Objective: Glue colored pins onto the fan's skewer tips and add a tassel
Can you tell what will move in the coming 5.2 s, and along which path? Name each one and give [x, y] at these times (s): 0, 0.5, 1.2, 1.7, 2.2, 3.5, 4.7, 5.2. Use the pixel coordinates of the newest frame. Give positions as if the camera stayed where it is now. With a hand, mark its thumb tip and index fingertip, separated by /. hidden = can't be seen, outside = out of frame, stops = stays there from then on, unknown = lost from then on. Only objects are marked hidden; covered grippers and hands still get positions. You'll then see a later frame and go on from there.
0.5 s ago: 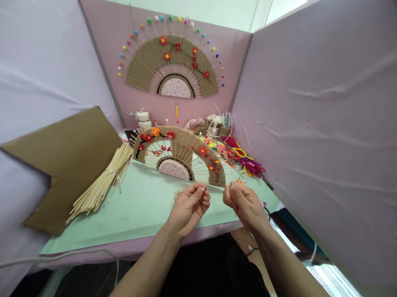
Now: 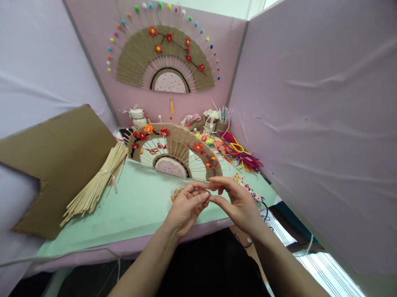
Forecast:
floral-patterned glue gun: [249, 191] [249, 191] [249, 191] [249, 191] [249, 191] [249, 181] [253, 187] [247, 188]
small white bead: [208, 191] hidden hidden [219, 193] hidden [232, 179] [221, 171] [219, 173]
left hand: [209, 193]/[205, 187] [211, 198]/[206, 181] [218, 197]/[211, 187] [221, 195]/[212, 180] [223, 198]/[215, 179] [229, 176]/[220, 171] [221, 170]/[213, 162] [223, 172]/[214, 162]
right hand: [211, 196]/[209, 180] [211, 197]/[211, 181] [223, 200]/[220, 196] [252, 182]/[248, 178] [224, 198]/[220, 201] [254, 185]/[253, 188] [247, 197]/[238, 199] [245, 196]/[231, 200]

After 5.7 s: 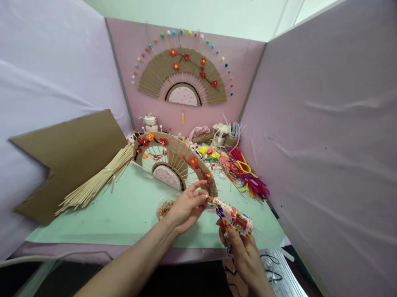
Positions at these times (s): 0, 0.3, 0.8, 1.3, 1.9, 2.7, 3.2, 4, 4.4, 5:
floral-patterned glue gun: [232, 217] [232, 217] [232, 218] [232, 217] [233, 218] [234, 218] [243, 225] [245, 210] [248, 213] [255, 219]
small white bead: [207, 196] [207, 197] [206, 197] [207, 197] [207, 197] [208, 198] [205, 196] [212, 204] [218, 210] [220, 208]
left hand: [209, 195]/[206, 182] [209, 195]/[206, 182] [209, 196]/[207, 182] [209, 196]/[206, 183] [209, 197]/[207, 184] [210, 197]/[207, 184] [208, 195]/[204, 183] [213, 199]/[213, 188] [220, 209]/[220, 198] [222, 204]/[220, 197]
right hand: [230, 227]/[217, 225] [230, 227]/[217, 227] [231, 225]/[222, 238] [231, 225]/[222, 239] [231, 226]/[223, 241] [231, 227]/[223, 238] [238, 235]/[227, 231] [241, 206]/[235, 198] [221, 206]/[217, 210] [221, 206]/[221, 210]

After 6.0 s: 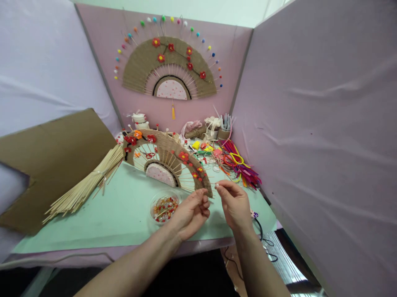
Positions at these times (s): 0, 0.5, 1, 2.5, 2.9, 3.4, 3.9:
small white bead: [217, 186] [214, 168] [212, 167] stops
left hand: [203, 189]/[206, 192] [197, 196]/[199, 184] [188, 186]/[188, 174] [191, 183]/[185, 167] stops
right hand: [216, 186]/[217, 185] [214, 170]/[214, 168] stops

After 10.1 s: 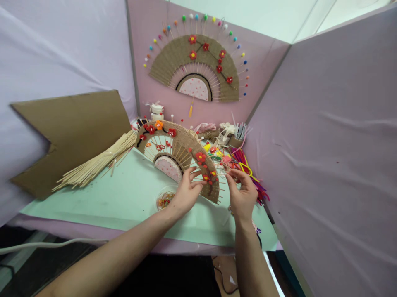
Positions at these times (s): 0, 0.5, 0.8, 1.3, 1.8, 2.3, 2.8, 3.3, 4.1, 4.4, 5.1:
left hand: [203, 184]/[197, 168] [204, 183]/[198, 167] [204, 184]/[198, 167] [203, 183]/[198, 167] [202, 183]/[196, 168] [202, 184]/[197, 168] [202, 184]/[196, 168] [152, 177]/[151, 178] [175, 202]/[175, 209] [173, 198]/[173, 204] [174, 200]/[177, 201]
right hand: [228, 175]/[230, 172] [228, 175]/[230, 171] [228, 175]/[230, 171] [228, 176]/[231, 171] [230, 180]/[235, 173] [230, 181]/[235, 173] [232, 181]/[241, 173] [261, 220]/[272, 215] [253, 219]/[260, 214] [254, 220]/[259, 215] [252, 217]/[252, 213]

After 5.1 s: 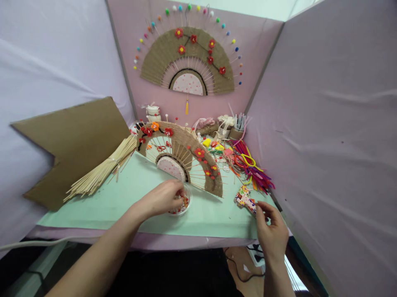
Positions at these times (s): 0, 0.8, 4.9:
small red bead: hidden [182, 184] [180, 193]
left hand: [179, 199]/[181, 200] [181, 186]/[179, 182] [180, 192]/[182, 195]
right hand: [258, 207]/[257, 204] [246, 206]/[248, 198] unknown

